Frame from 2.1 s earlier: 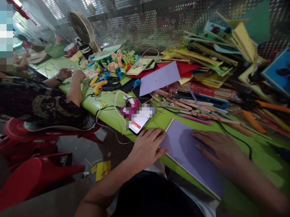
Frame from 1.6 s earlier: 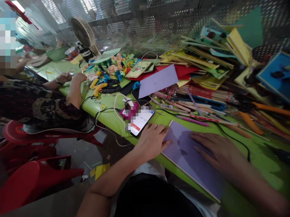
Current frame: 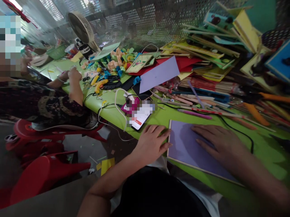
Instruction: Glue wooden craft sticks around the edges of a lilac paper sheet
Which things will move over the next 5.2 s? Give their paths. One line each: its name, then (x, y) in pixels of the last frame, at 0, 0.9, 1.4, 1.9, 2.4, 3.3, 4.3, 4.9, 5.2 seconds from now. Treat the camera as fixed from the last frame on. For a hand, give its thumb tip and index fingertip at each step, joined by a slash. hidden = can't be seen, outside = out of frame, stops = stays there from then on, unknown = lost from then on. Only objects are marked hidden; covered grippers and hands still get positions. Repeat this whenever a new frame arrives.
left hand: (172, 144)/(171, 131) (171, 159)/(170, 144) (172, 151)/(170, 136) (173, 139)/(172, 127) (171, 165)/(170, 149) (175, 136)/(175, 124) (170, 146)/(170, 132) (166, 144)/(167, 133) (171, 134)/(172, 123)

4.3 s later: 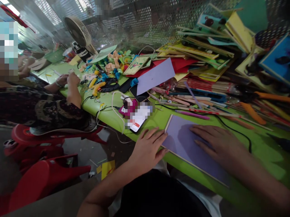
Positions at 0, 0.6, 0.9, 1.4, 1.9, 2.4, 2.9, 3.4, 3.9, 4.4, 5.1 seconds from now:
wooden stick in red-printed wrapper: (217, 113) (217, 113) (217, 113) (217, 113) (217, 113) (217, 113) (217, 113) (224, 148) (181, 90) (177, 91) (177, 91)
left hand: (168, 148)/(168, 134) (164, 146)/(165, 135) (169, 136)/(170, 125) (167, 127)/(172, 118) (166, 126)/(171, 117) (165, 126)/(170, 119) (163, 124)/(170, 113) (189, 139)/(188, 141) (167, 103)/(174, 91) (170, 106)/(177, 95) (186, 110)/(190, 109)
right hand: (195, 140)/(188, 129) (195, 140)/(189, 129) (195, 140)/(188, 129) (195, 140)/(188, 130) (210, 129)/(202, 122) unknown

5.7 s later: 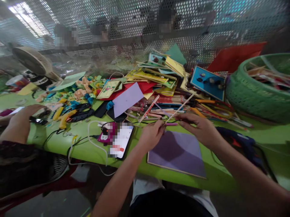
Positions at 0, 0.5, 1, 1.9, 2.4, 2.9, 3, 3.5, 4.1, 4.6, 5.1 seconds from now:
plain thin wooden stick: (179, 108) (173, 125) (172, 132) (173, 132) (175, 131) (174, 131) (174, 131) (174, 123) (170, 124) hidden hidden
left hand: (163, 127)/(165, 128) (149, 121)/(151, 122) (150, 126)/(151, 127) (152, 128)/(153, 129) (151, 128)/(153, 129) (151, 128)/(153, 129) (151, 128)/(153, 129) (150, 129)/(152, 127) (149, 126)/(151, 125) stops
right hand: (178, 121)/(174, 119) (183, 129)/(176, 128) (178, 132)/(174, 133) (188, 127)/(184, 127) (199, 131)/(199, 134) (192, 132)/(191, 135) (192, 132)/(191, 134) (194, 125)/(195, 126) (186, 131)/(178, 127) (165, 151)/(151, 147) (167, 158)/(152, 156)

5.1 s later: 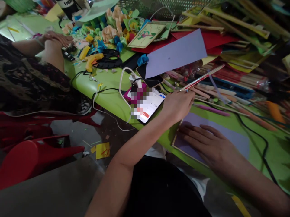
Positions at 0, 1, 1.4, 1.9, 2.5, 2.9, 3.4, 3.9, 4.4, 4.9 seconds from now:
dark blue hot glue gun: outside outside outside outside outside outside (235, 123) (222, 119) (220, 118) (219, 118)
left hand: (190, 99)/(190, 101) (190, 103)/(192, 104) (188, 104)/(190, 106) (188, 103)/(190, 106) (191, 104)/(193, 107) (186, 129)/(194, 121) (184, 136)/(189, 124) stops
right hand: (196, 142)/(179, 134) (203, 163)/(184, 149) (275, 166)/(269, 148) outside outside outside (225, 128)/(223, 137) (215, 124)/(220, 136) (212, 123)/(217, 135) (211, 123)/(218, 135)

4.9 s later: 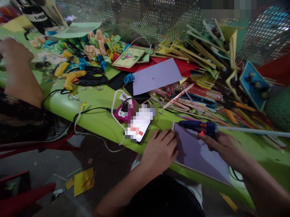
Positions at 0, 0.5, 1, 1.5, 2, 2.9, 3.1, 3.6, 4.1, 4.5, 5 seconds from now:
dark blue hot glue gun: (202, 128) (201, 127) (205, 129) (208, 130) (210, 130) (214, 131) (213, 131) (214, 132) (218, 130) (215, 131) (213, 131)
right hand: (198, 134)/(204, 143) (198, 134)/(206, 144) (201, 135)/(213, 147) (204, 136)/(214, 147) (205, 136)/(214, 145) (208, 137)/(217, 149) (207, 137)/(215, 148) (208, 138)/(221, 150) (211, 139)/(213, 145) (210, 139)/(213, 146) (208, 139)/(214, 146)

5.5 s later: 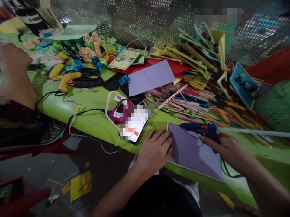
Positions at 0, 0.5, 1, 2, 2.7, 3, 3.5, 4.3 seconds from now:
dark blue hot glue gun: (204, 130) (205, 129) (212, 132) (208, 131) (213, 133) (213, 133) (221, 135) (216, 135)
right hand: (200, 137)/(209, 144) (201, 136)/(209, 144) (207, 140)/(218, 150) (204, 138)/(216, 148) (209, 140)/(221, 151) (209, 140)/(223, 152) (214, 143)/(230, 156) (211, 142)/(227, 155)

